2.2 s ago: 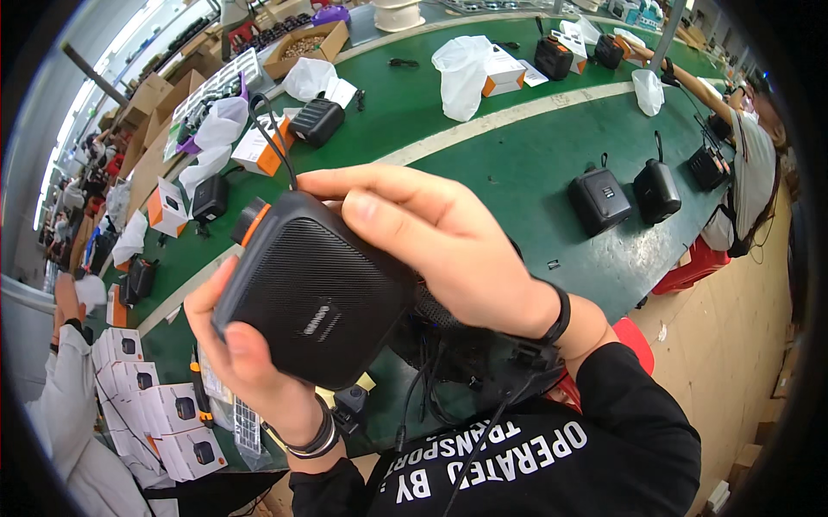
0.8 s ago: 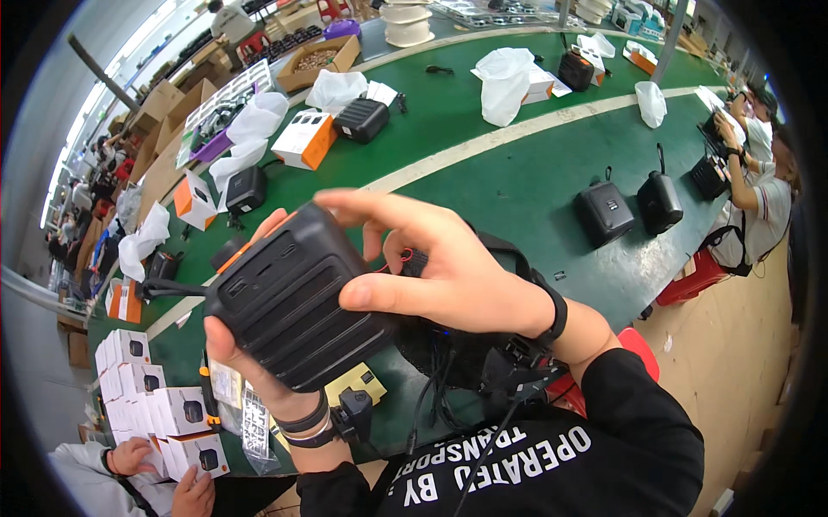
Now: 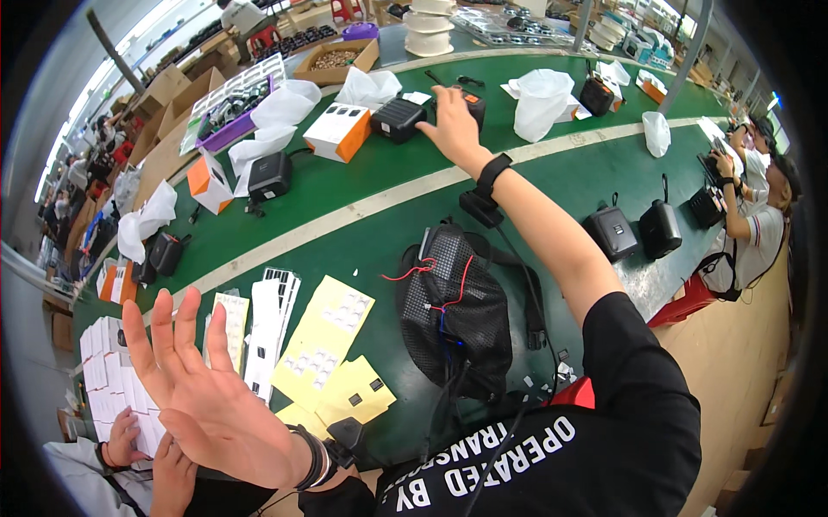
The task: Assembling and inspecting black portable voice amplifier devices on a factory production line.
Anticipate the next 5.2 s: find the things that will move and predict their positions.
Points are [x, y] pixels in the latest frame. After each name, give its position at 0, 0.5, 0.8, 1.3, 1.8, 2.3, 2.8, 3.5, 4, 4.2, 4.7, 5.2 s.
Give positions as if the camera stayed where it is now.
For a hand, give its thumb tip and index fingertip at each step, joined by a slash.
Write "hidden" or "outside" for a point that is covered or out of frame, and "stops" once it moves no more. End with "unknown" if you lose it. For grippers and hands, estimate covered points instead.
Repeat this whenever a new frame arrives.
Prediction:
black voice amplifier: [397, 119] [409, 113] [354, 153] [301, 327] [297, 394] [280, 380] [263, 372] [231, 337] [229, 342] [226, 340] [218, 339] [225, 340]
left hand: [140, 407]/[135, 308] [168, 393]/[144, 313] [226, 304]/[176, 255] [311, 413]/[242, 288] [306, 486]/[224, 309] [245, 493]/[180, 350] [245, 443]/[168, 348] [183, 364]/[172, 292] [220, 388]/[156, 325] [216, 387]/[151, 331] [196, 366]/[163, 308] [192, 354]/[176, 297]
right hand: [421, 126]/[441, 90] [406, 134]/[434, 103] [405, 195]/[397, 114] [371, 381]/[351, 234] [346, 313]/[299, 296] [324, 402]/[290, 316] [292, 396]/[273, 313] [280, 344]/[270, 278] [270, 381]/[271, 396] [259, 378]/[270, 394] [239, 372]/[216, 357] [232, 370]/[226, 361]

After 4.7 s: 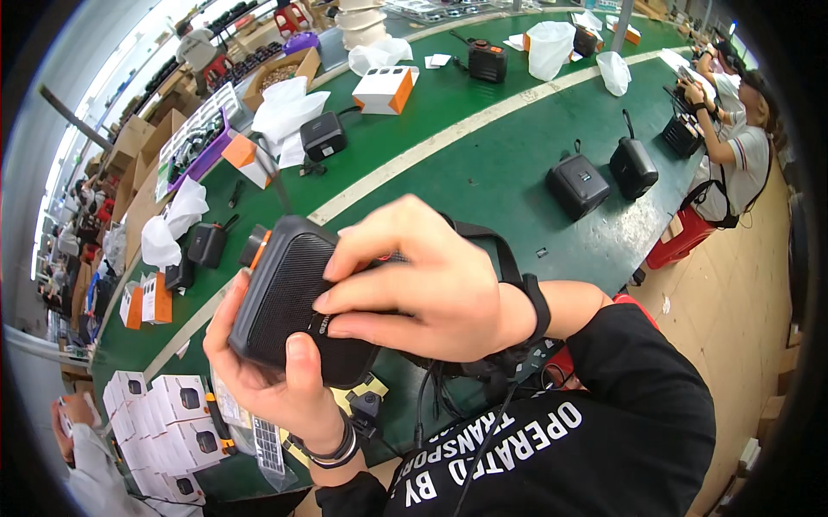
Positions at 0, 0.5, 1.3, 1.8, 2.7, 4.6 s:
black voice amplifier: [304, 304] [310, 301] [277, 294] [264, 270] [372, 105] [353, 94]
black voice amplifier: [322, 136] [322, 136] [322, 136] [322, 136] [322, 136] [204, 368]
left hand: [291, 333]/[231, 290] [283, 322]/[243, 276] [216, 316]/[236, 271] [222, 300]/[244, 253] [174, 384]/[162, 315] [200, 402]/[177, 326]
right hand: [347, 320]/[330, 298] [341, 317]/[339, 303] [328, 210]/[294, 201] [296, 339]/[295, 184] [378, 123]/[392, 88] [286, 400]/[250, 299]

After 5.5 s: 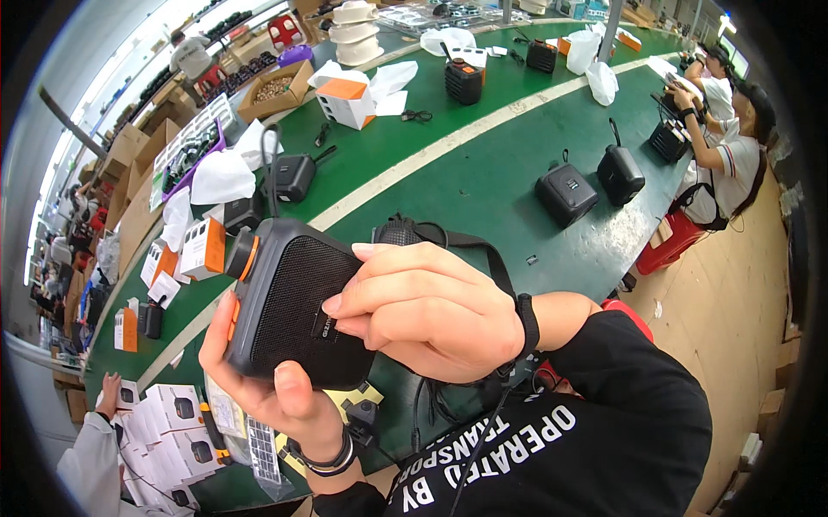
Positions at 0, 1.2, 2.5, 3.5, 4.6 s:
left hand: [269, 364]/[218, 297] [216, 346]/[235, 278] [244, 392]/[220, 293] [254, 375]/[202, 307] [252, 365]/[203, 302]
right hand: [357, 325]/[367, 325] [362, 321]/[348, 254] [372, 343]/[404, 363] [354, 353]/[386, 355] [344, 336]/[350, 332]

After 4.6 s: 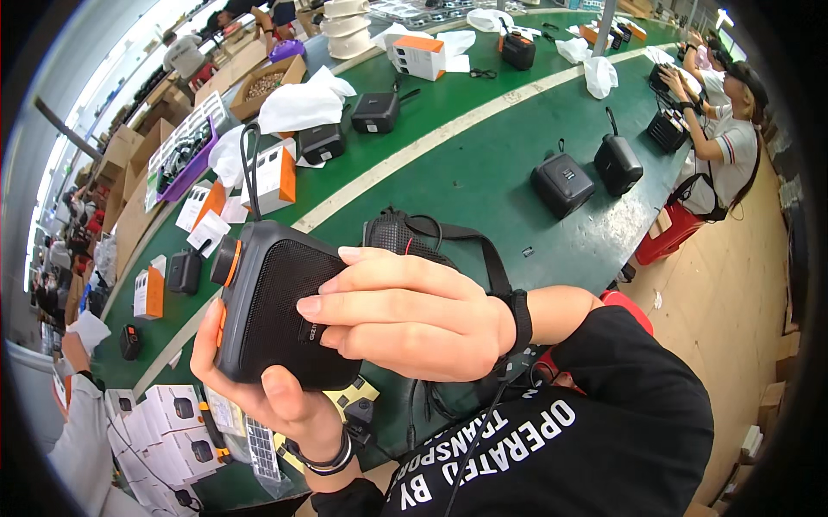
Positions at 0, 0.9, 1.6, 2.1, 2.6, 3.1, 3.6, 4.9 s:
black voice amplifier: [287, 308] [308, 296] [326, 281] [345, 265] [368, 154] [481, 70] [509, 45] [509, 45]
black voice amplifier: [375, 111] [375, 111] [375, 111] [375, 111] [375, 111] [375, 111] [375, 111] [475, 56]
black voice amplifier: [321, 142] [321, 142] [321, 142] [321, 142] [321, 142] [321, 142] [409, 58] [326, 364]
left hand: [254, 367]/[204, 307] [259, 340]/[257, 268] [281, 330]/[262, 261] [288, 342]/[243, 273] [249, 307]/[183, 262] [195, 359]/[146, 300] [234, 303]/[174, 264] [334, 371]/[304, 363]
right hand: [341, 335]/[346, 333] [361, 323]/[349, 302] [362, 311]/[356, 294] [343, 279]/[313, 198] [374, 173]/[386, 145] [470, 78]/[504, 76] [388, 105]/[426, 70] [456, 63]/[477, 50]

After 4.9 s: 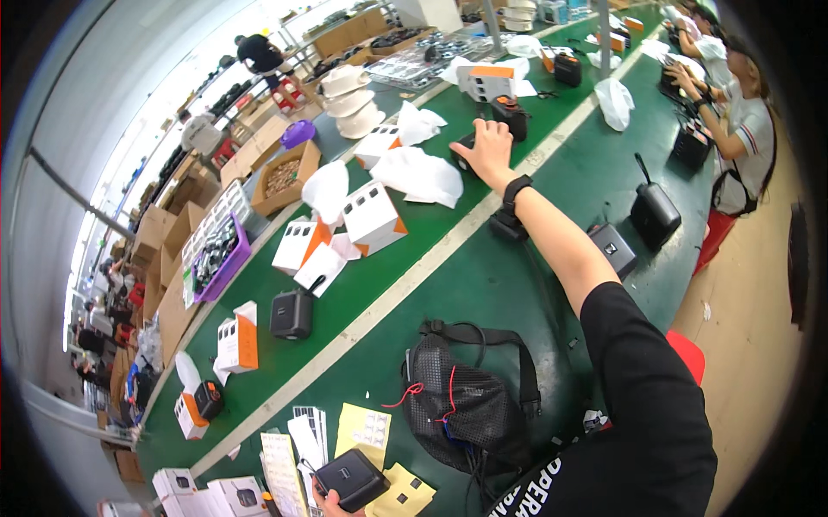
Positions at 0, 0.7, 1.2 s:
black voice amplifier: [471, 147] [357, 331] outside
left hand: [353, 490]/[327, 483] [318, 474]/[281, 436] outside/[293, 484]
right hand: [455, 153]/[475, 131] [402, 340]/[359, 262] outside/[355, 429]

